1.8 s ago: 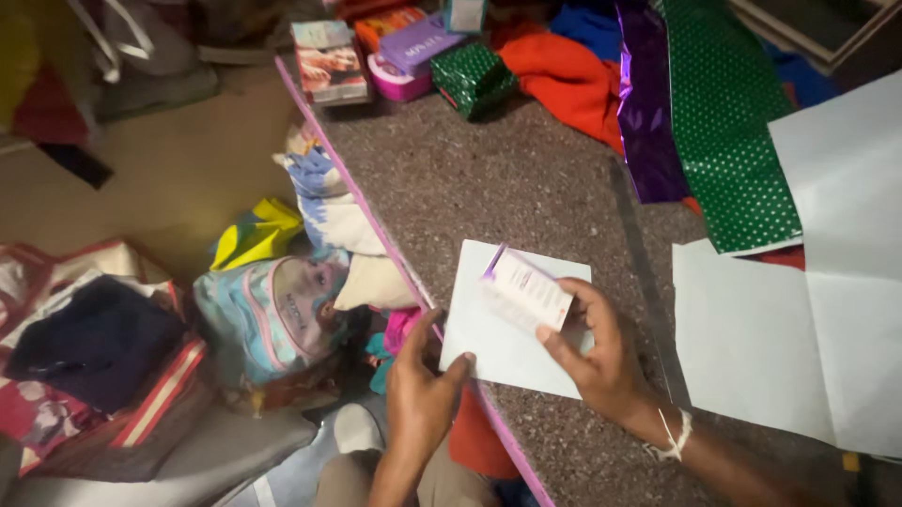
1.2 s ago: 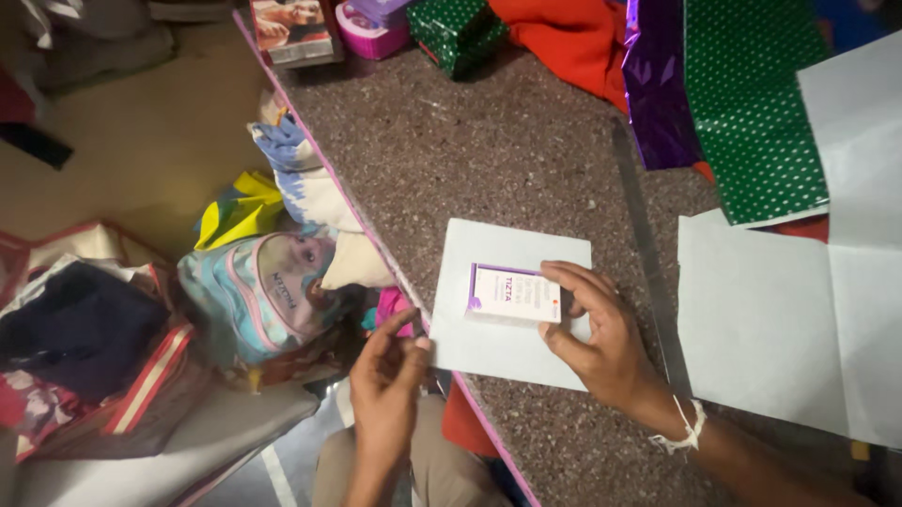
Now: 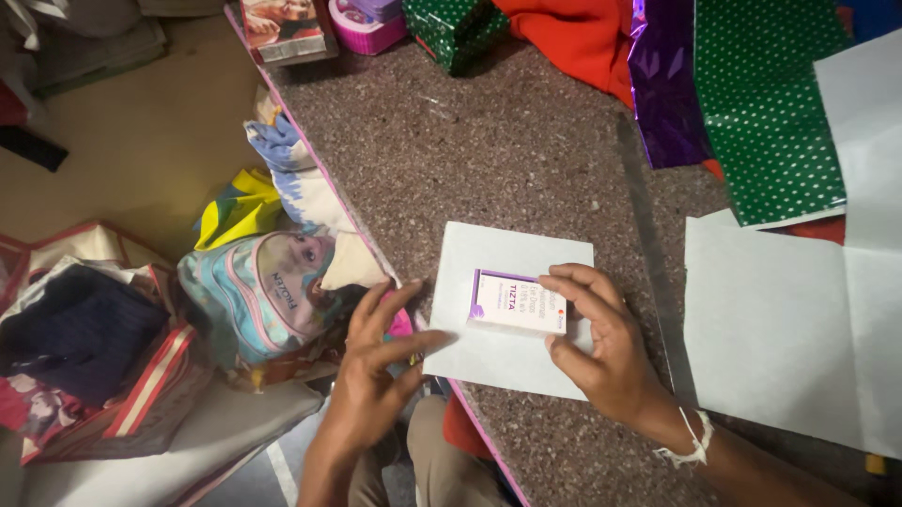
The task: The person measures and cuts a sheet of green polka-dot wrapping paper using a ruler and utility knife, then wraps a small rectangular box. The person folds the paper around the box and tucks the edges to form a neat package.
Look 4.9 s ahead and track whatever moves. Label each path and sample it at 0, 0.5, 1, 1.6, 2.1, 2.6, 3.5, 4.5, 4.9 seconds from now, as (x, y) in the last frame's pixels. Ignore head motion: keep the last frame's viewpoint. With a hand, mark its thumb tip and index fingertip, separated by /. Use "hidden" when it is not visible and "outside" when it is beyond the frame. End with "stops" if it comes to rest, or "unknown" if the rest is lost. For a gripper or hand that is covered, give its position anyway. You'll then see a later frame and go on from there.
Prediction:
small cut piece of green polka-dot wrapping paper with white back: (509, 310) (506, 312) (506, 294) (506, 285) (511, 290) (510, 289) (518, 289) (520, 311) (518, 314)
left hand: (418, 378)/(446, 334) (461, 375)/(466, 341) (453, 350)/(452, 333) (466, 331)/(454, 309) (460, 316)/(451, 307) (484, 320)/(465, 262) (487, 321)/(442, 245) (487, 319)/(423, 225) (491, 324)/(454, 235)
right hand: (555, 341)/(542, 283) (559, 322)/(553, 286) (510, 390)/(526, 298) (537, 335)/(535, 322) (543, 326)/(544, 322) (541, 326)/(541, 306) (549, 270)/(556, 260) (575, 304)/(567, 301) (556, 321)/(549, 292)

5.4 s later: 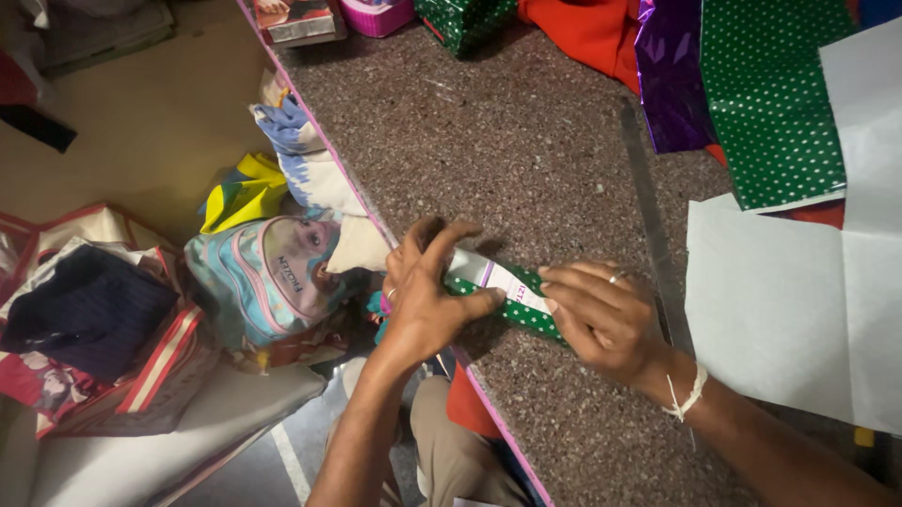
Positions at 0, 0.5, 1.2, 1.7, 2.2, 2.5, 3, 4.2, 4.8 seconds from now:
small white and purple box: (516, 287) (516, 292) (518, 297) (519, 299) (516, 296) (532, 306) (532, 298) (533, 311) (526, 311)
small cut piece of green polka-dot wrapping paper with white back: (516, 294) (516, 296) (518, 297) (516, 297) (515, 295) (531, 304) (523, 298) (530, 307) (523, 308)
left hand: (498, 302)/(475, 229) (498, 298)/(474, 228) (491, 311)/(495, 265) (491, 308)/(495, 267) (490, 305)/(492, 266) (490, 306)/(492, 267) (493, 315)/(481, 251) (501, 340)/(496, 302) (497, 337)/(493, 299)
right hand: (554, 299)/(546, 287) (533, 325)/(534, 294) (533, 325)/(536, 291) (541, 314)/(538, 294) (544, 313)/(539, 292) (591, 271)/(581, 225) (542, 335)/(539, 274) (562, 342)/(541, 298) (562, 322)/(547, 301)

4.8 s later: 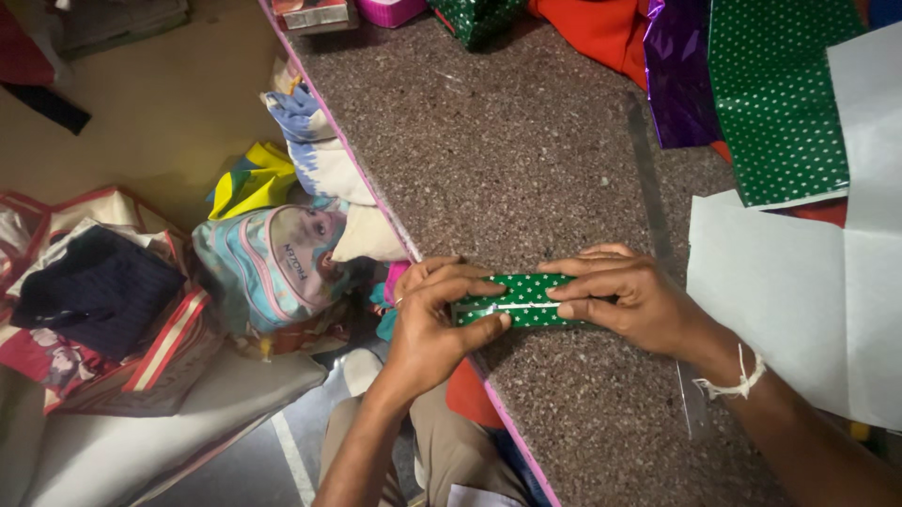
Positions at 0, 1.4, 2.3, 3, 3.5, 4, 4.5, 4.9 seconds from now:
small white and purple box: (530, 304) (532, 303) hidden (521, 277) (522, 281) (544, 268) (536, 281) (532, 281)
small cut piece of green polka-dot wrapping paper with white back: (527, 301) (532, 298) (631, 198) (517, 274) (517, 287) (516, 295) (529, 296) (522, 292)
left hand: (501, 328)/(498, 291) (500, 321)/(488, 257) (478, 316)/(442, 257) (486, 321)/(460, 266) (462, 344)/(466, 323) (519, 387)/(513, 368) (510, 394)/(508, 358) (485, 353)/(447, 313)
right hand: (565, 317)/(551, 297) (569, 344)/(555, 302) (686, 204)/(650, 207) (543, 309)/(549, 266) (541, 326)/(550, 248) (536, 326)/(575, 251) (560, 308)/(579, 245) (558, 311)/(547, 281)

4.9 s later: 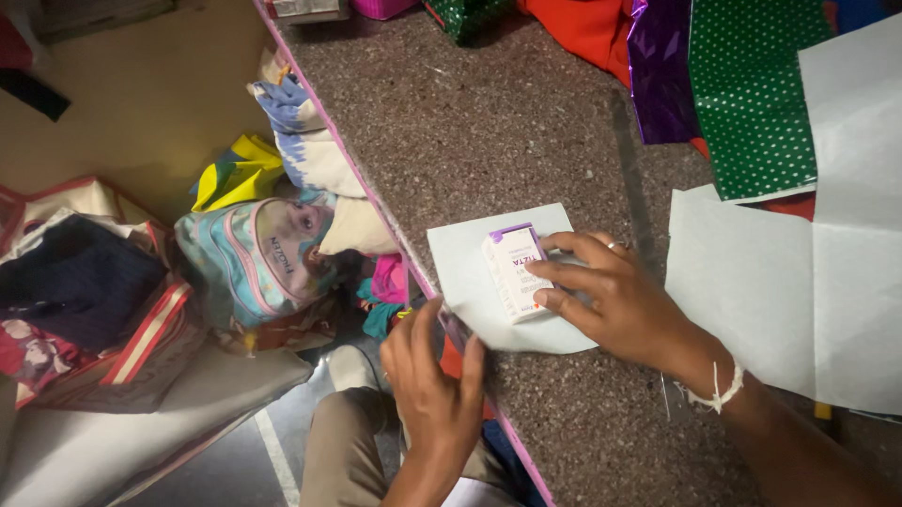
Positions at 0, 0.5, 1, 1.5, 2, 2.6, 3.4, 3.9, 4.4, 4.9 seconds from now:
small white and purple box: (520, 272) (525, 268) (528, 265) (522, 274) (520, 272) (512, 290) stops
small cut piece of green polka-dot wrapping paper with white back: (510, 282) (530, 285) (535, 284) (518, 287) (520, 285) (510, 310) (512, 303) (515, 291) (516, 277) (512, 279)
left hand: (473, 342)/(436, 302) (503, 334)/(463, 277) (533, 337)/(499, 282) (505, 332)/(446, 282) (503, 340)/(450, 306) (438, 341)/(443, 291) (440, 337)/(464, 316) (459, 324)/(463, 315) (458, 323)/(460, 313) (463, 317)/(457, 254)
right hand: (545, 301)/(535, 272) (543, 300)/(531, 269) (544, 301)/(533, 271) (543, 302)/(533, 274) (541, 302)/(532, 273) (548, 306)/(525, 284) (544, 301)/(527, 291) (531, 413)/(529, 302) (561, 332)/(556, 326) (555, 329)/(557, 321)

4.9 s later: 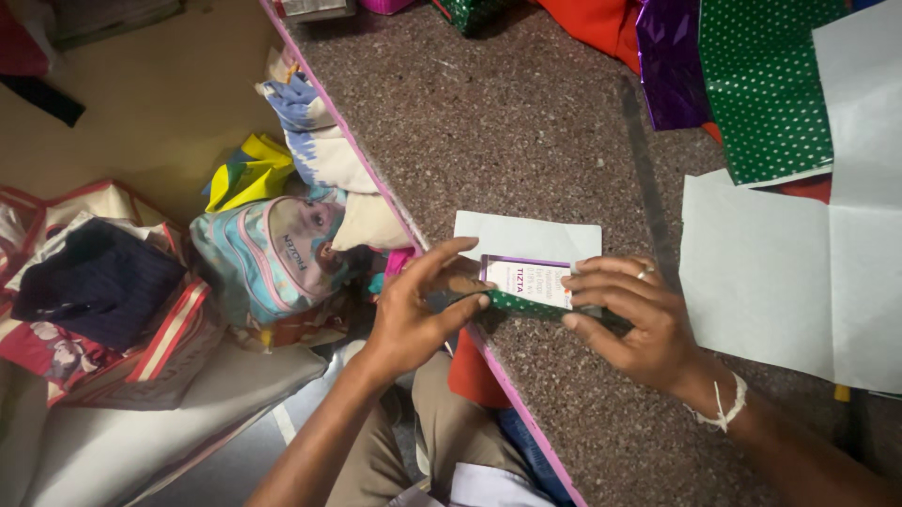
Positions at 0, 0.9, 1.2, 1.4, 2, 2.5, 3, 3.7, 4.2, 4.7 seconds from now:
small cut piece of green polka-dot wrapping paper with white back: (527, 268) (525, 271) (526, 271) (524, 274) (523, 272) (525, 272) (530, 274) (534, 272) (531, 289) (527, 291)
left hand: (479, 307)/(471, 245) (459, 326)/(450, 308) (484, 321)/(472, 270) (500, 304)/(494, 271) (497, 299)/(494, 264) (496, 300)/(491, 260) (496, 300)/(495, 265) (500, 302)/(499, 259) (496, 300)/(489, 221) (496, 301)/(497, 263)
right hand: (572, 316)/(574, 308) (571, 309)/(573, 305) (571, 309)/(572, 304) (570, 307)/(574, 304) (572, 301)/(578, 296) (574, 300)/(574, 296) (599, 257)/(599, 236) (547, 244)/(544, 234) (555, 275)/(550, 264) (554, 304)/(551, 270)

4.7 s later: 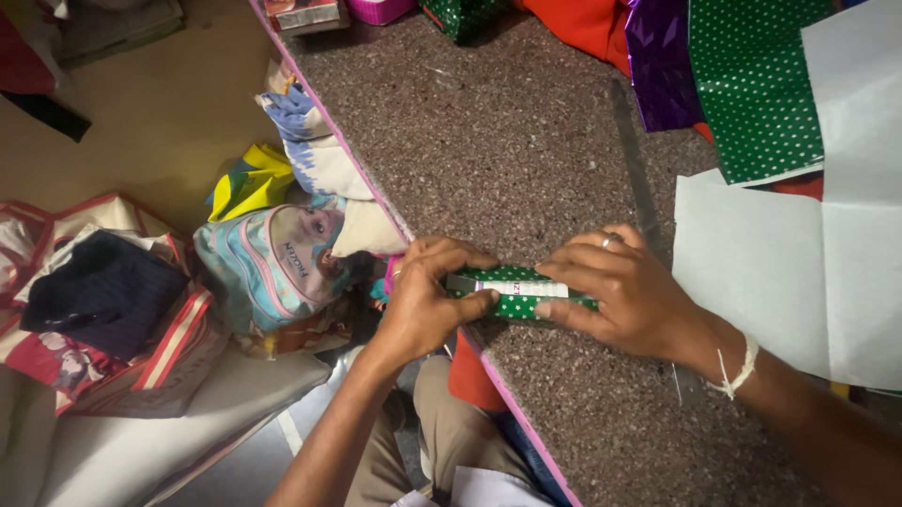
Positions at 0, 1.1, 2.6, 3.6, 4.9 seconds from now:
left hand: (489, 303)/(489, 266) (505, 317)/(503, 267) (512, 315)/(510, 269) (507, 311)/(509, 271) (506, 311)/(501, 278)
right hand: (547, 306)/(544, 272) (548, 305)/(544, 292) stops

